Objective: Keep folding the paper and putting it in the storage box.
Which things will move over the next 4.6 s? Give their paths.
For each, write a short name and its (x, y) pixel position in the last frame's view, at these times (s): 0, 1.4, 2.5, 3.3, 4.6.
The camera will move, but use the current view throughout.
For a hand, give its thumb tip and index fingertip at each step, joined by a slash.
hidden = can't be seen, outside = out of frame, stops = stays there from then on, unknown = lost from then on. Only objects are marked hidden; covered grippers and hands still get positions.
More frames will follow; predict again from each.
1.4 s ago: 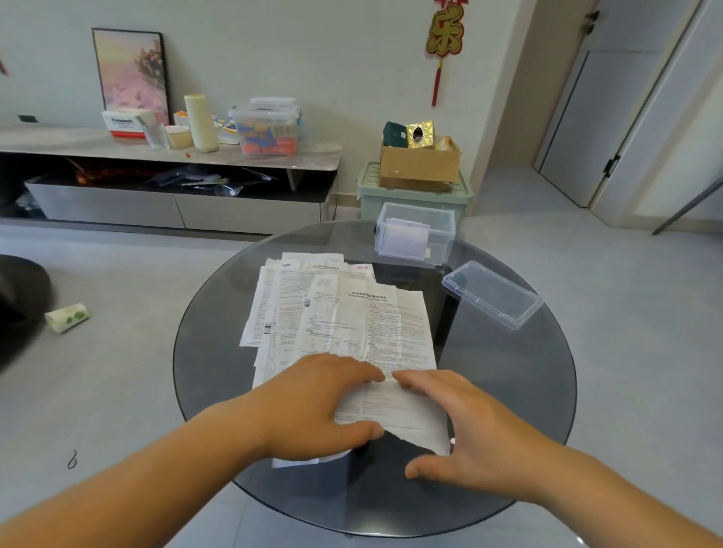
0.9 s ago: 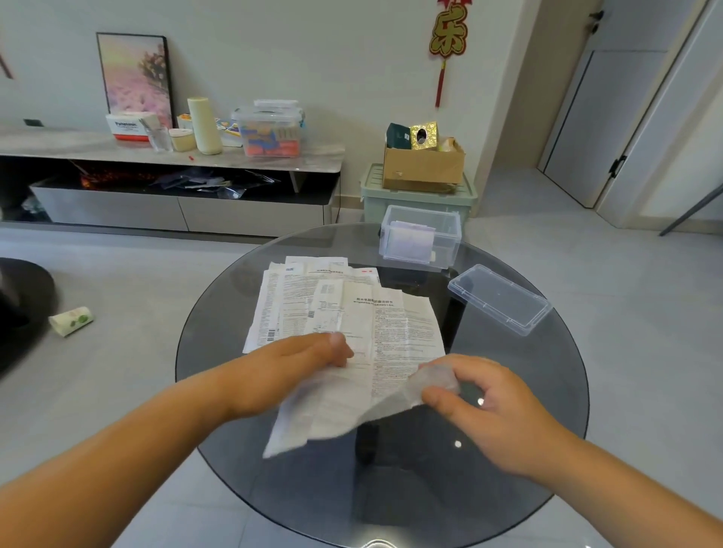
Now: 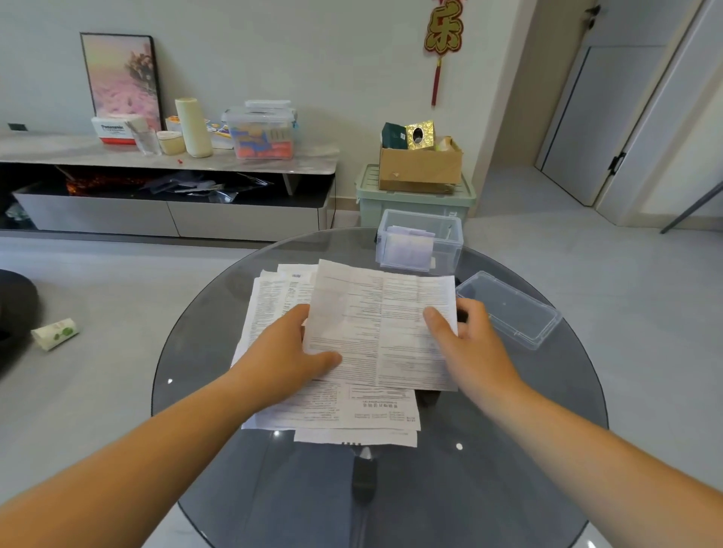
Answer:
white printed leaflet: (382, 328) (385, 336) (408, 375) stops
left hand: (343, 355)/(330, 316) (346, 337)/(336, 322) (378, 393)/(366, 391) (400, 391)/(366, 333) (405, 400)/(378, 328)
right hand: (427, 308)/(442, 301) (422, 367)/(430, 339) (437, 401)/(429, 367) (427, 380)/(457, 324) (416, 413)/(409, 387)

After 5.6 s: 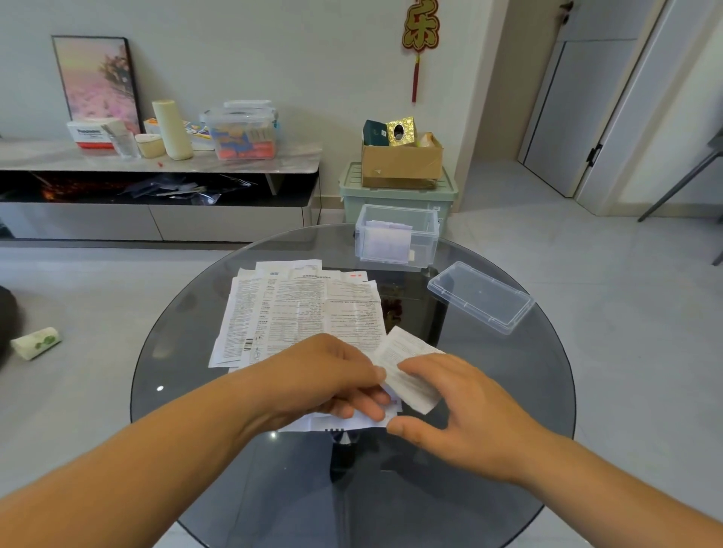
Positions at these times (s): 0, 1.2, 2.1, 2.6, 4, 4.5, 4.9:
white printed leaflet: (407, 368) (407, 374) (405, 379) (407, 380) (436, 376) (430, 369) (429, 372)
left hand: (383, 377)/(390, 393) (406, 389)/(372, 347) (390, 392)/(402, 332) (405, 354)/(402, 330) (430, 379)/(419, 371) (429, 379)/(424, 341) (425, 370)/(423, 346)
right hand: (389, 425)/(392, 360) (406, 388)/(418, 337) (411, 406)/(402, 365) (405, 411)/(398, 373) (443, 387)/(449, 392) (426, 365)/(440, 343) (436, 382)/(435, 346)

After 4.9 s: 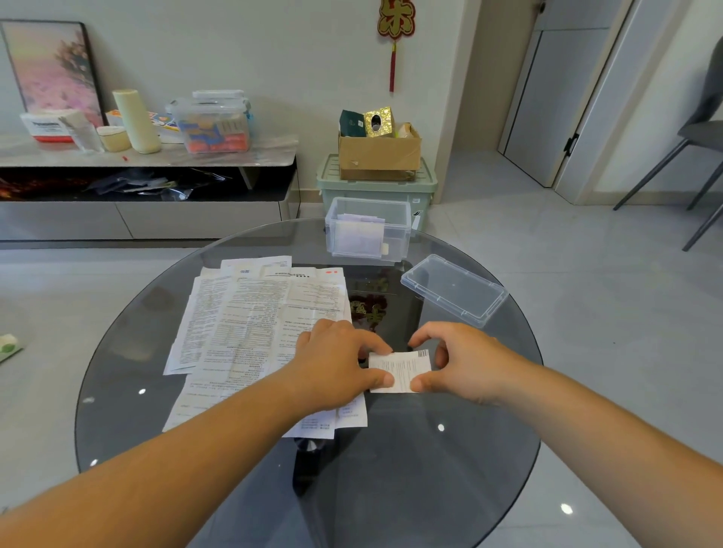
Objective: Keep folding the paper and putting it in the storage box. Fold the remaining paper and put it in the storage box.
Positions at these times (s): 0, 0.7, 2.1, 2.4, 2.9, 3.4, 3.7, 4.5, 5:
white printed leaflet: (400, 371) (402, 381) (382, 182) (367, 198) (364, 198) (370, 215) (367, 210) (359, 208) hidden
left hand: (395, 369)/(394, 344) (397, 388)/(394, 359) (369, 227)/(360, 200) (373, 245)/(369, 215) (367, 251)/(364, 213) (367, 248)/(364, 213) (367, 248)/(365, 196) (361, 244)/(350, 199) (292, 383)/(294, 355)
right hand: (406, 381)/(406, 343) (407, 394)/(417, 366) (388, 177)/(388, 183) (378, 190)/(370, 197) (376, 194)/(370, 200) (374, 203)/(367, 209) (371, 198)/(370, 211) (376, 210)/(370, 208) (304, 405)/(297, 371)

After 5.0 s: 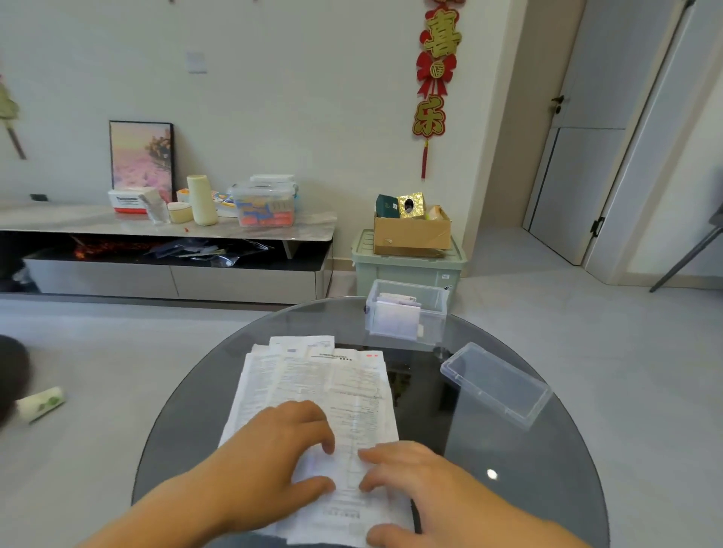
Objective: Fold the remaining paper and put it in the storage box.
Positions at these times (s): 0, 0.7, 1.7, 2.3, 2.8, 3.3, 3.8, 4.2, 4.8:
white leaflet with dense text: (328, 418) (354, 448) (358, 439) (354, 424) (353, 417) (351, 424) (357, 418) (361, 423) (375, 422)
left hand: (342, 485)/(341, 450) outside/(354, 522) (320, 451)/(302, 458) (340, 449)/(291, 370) (315, 433)/(297, 377) (340, 457)/(310, 399) (321, 438)/(306, 390) (331, 431)/(319, 408) (357, 463)/(353, 428)
right hand: (357, 514)/(346, 471) outside/(368, 536) (391, 471)/(385, 474) (381, 428)/(386, 389) (373, 409)/(384, 372) (345, 449)/(373, 403) (382, 451)/(382, 412) (340, 491)/(354, 424) (378, 470)/(372, 460)

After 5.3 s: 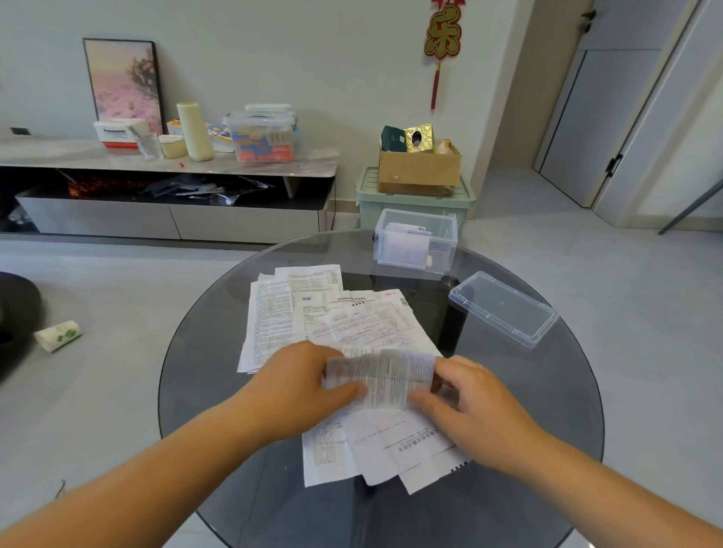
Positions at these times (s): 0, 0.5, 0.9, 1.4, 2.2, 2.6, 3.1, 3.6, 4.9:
white leaflet with dense text: (381, 373) (375, 367) (381, 374) (369, 374) (376, 385) (379, 391) (393, 376) (392, 379) (393, 386)
left hand: (366, 382)/(355, 380) (376, 394)/(332, 353) (358, 397)/(333, 333) (367, 395)/(351, 327) (366, 392)/(365, 363) (374, 402)/(370, 391) (399, 390)/(375, 362) (385, 382)/(380, 341) (388, 394)/(396, 353)
right hand: (408, 391)/(410, 387) (375, 386)/(403, 335) (402, 389)/(424, 333) (377, 400)/(372, 362) (368, 420)/(372, 372) (395, 401)/(386, 404) (393, 378)/(407, 357) (394, 382)/(405, 338) (396, 399)/(391, 361)

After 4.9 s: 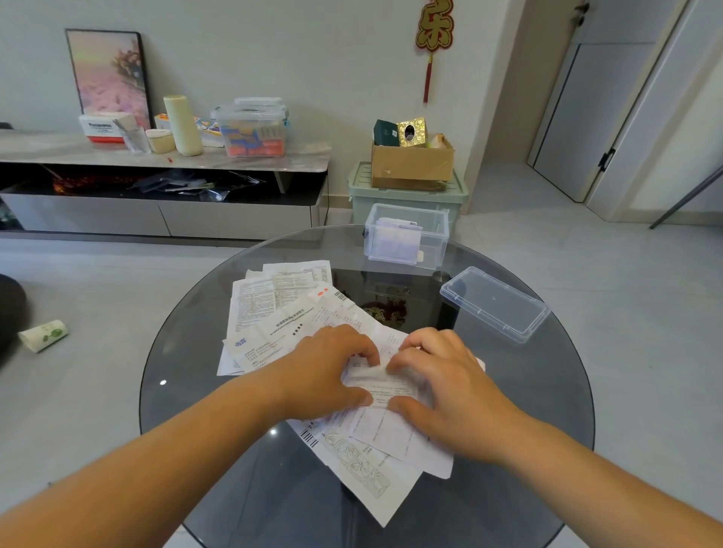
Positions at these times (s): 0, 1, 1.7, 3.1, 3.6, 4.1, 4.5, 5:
white leaflet with dense text: (382, 384) (385, 385) (388, 384) (418, 192) (407, 205) (408, 206) (408, 208) (403, 204)
left hand: (377, 393)/(385, 351) (381, 403)/(383, 365) (387, 408)/(389, 352) (403, 233)/(397, 215) (411, 254)/(409, 218) (410, 258)/(411, 225) stops
right hand: (384, 397)/(380, 358) (401, 393)/(389, 373) (395, 382)/(393, 362) (420, 180)/(420, 185) (406, 196)/(406, 199) (408, 197)/(405, 201) (406, 199)/(404, 204) (406, 193)/(405, 196)

